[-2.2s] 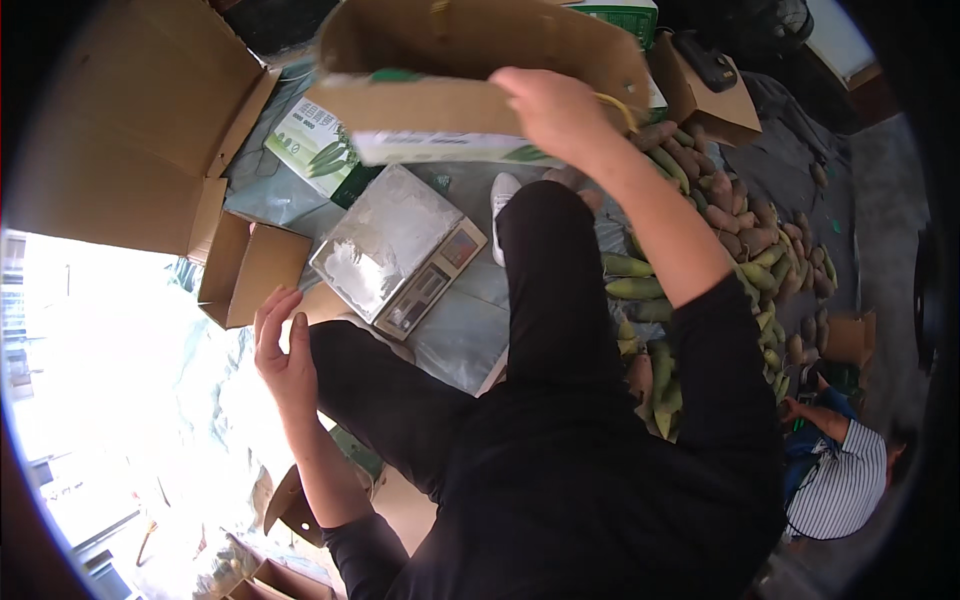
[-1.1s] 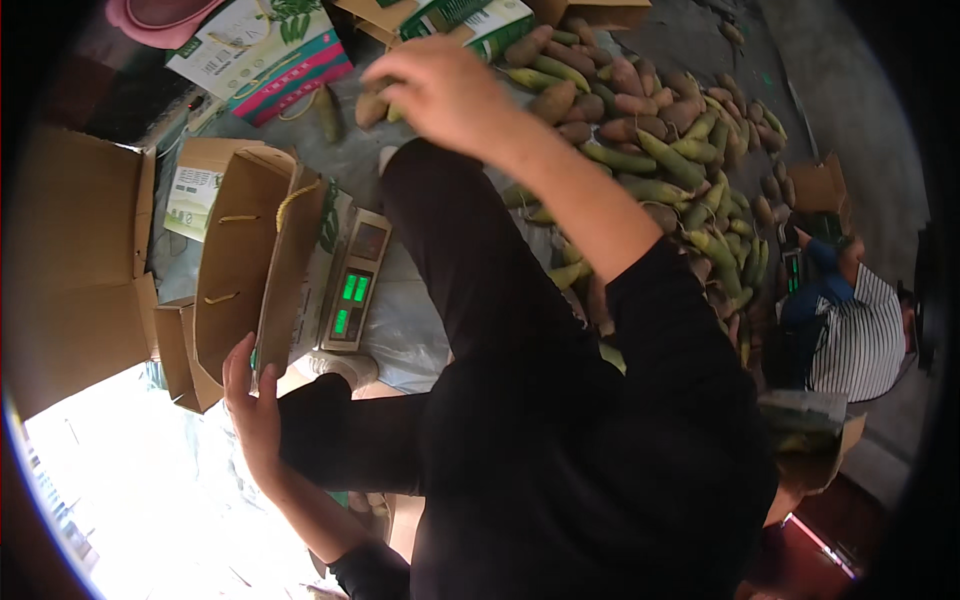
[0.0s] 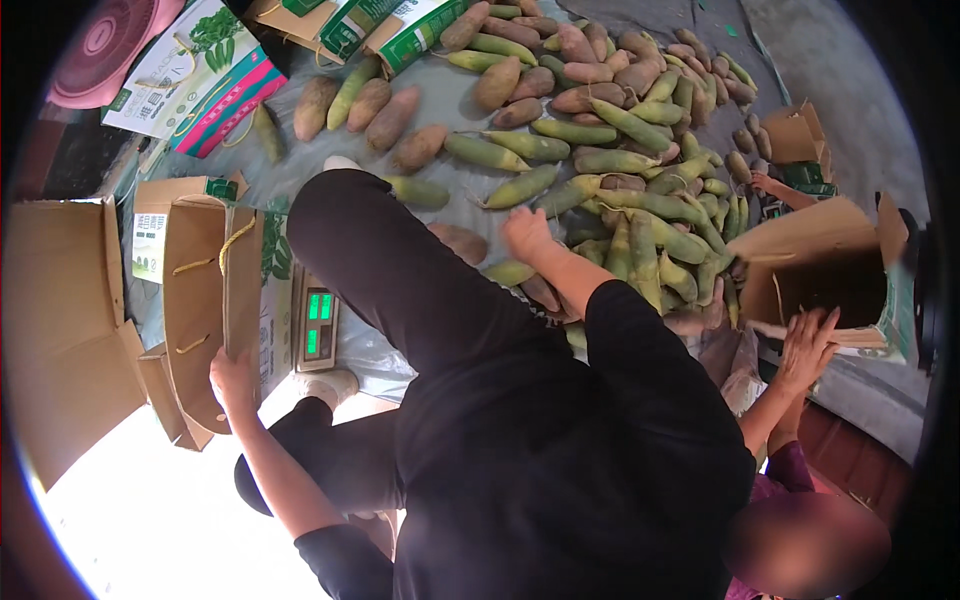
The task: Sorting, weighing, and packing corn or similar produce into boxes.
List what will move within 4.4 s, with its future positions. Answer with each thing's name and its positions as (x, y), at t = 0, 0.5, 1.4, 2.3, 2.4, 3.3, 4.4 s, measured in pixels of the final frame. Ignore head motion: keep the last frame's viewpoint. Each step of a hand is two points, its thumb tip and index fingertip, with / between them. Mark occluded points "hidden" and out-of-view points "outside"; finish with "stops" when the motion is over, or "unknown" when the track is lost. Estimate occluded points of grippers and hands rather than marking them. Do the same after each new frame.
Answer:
white and green printed cardboard box: (825, 277) (825, 277) (825, 277) (825, 277) (825, 277) (524, 65) outside
large green radish: hidden hidden (443, 81) hidden hidden (236, 236) (236, 236)
right hand: (515, 239)/(510, 231) (626, 206)/(641, 185) (415, 93)/(410, 33) (207, 277)/(200, 256) (205, 268)/(197, 257) (542, 104)/(534, 112) outside

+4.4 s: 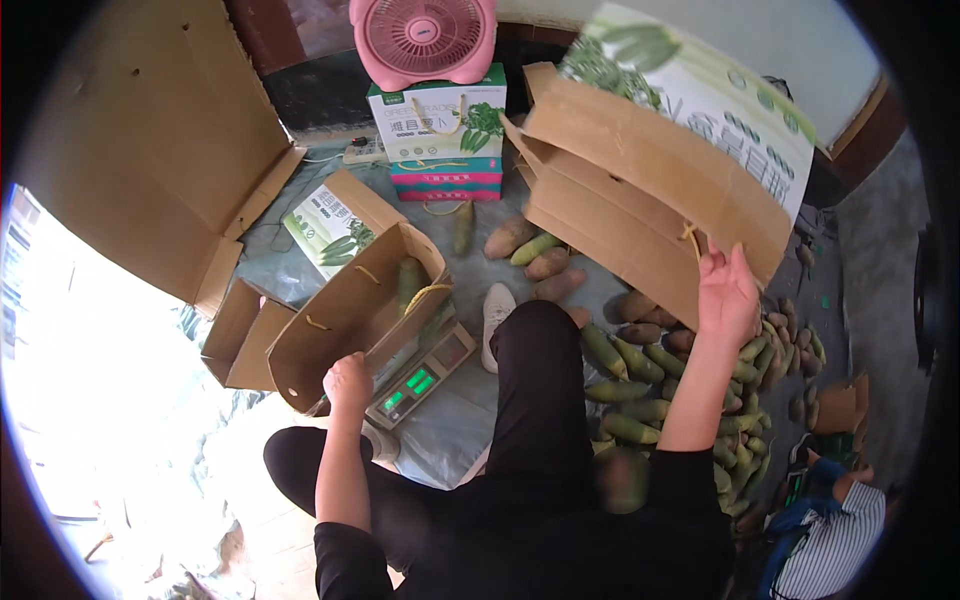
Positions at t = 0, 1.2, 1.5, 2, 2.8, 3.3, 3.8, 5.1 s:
open cardboard gift box with yellow rope handles: (360, 318) (368, 330) (365, 330) (362, 336) (372, 320) (377, 318) (388, 319) (368, 320)
white and green printed cardboard box: (667, 165) (280, 180) (300, 196) (325, 206) (335, 206) stops
brownish radish: hidden hidden hidden hidden hidden (647, 419) (647, 419) (606, 386)
left hand: (359, 369)/(361, 366) (384, 386)/(386, 386) (386, 389)/(387, 388) (385, 388)/(386, 388) (369, 370)/(370, 374) (377, 368)/(371, 358) (381, 367)/(377, 351) (352, 383)/(349, 369)
right hand: (739, 249)/(739, 229) (281, 119)/(280, 122) (297, 126)/(307, 112) (378, 213)/(379, 197) (452, 212)/(448, 202) (581, 406)/(584, 406) (608, 433)/(613, 429) (612, 398)/(626, 385)

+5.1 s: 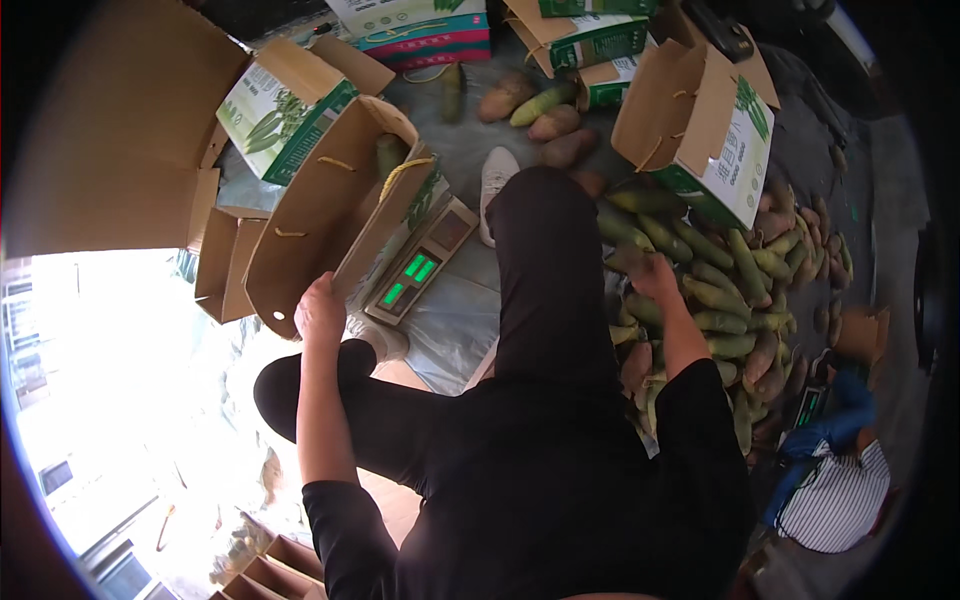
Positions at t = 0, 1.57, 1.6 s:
brownish radish: (627, 261) (360, 209) (360, 209)
right hand: (634, 275)/(650, 261) (630, 147)/(633, 143) (640, 164)/(644, 159)

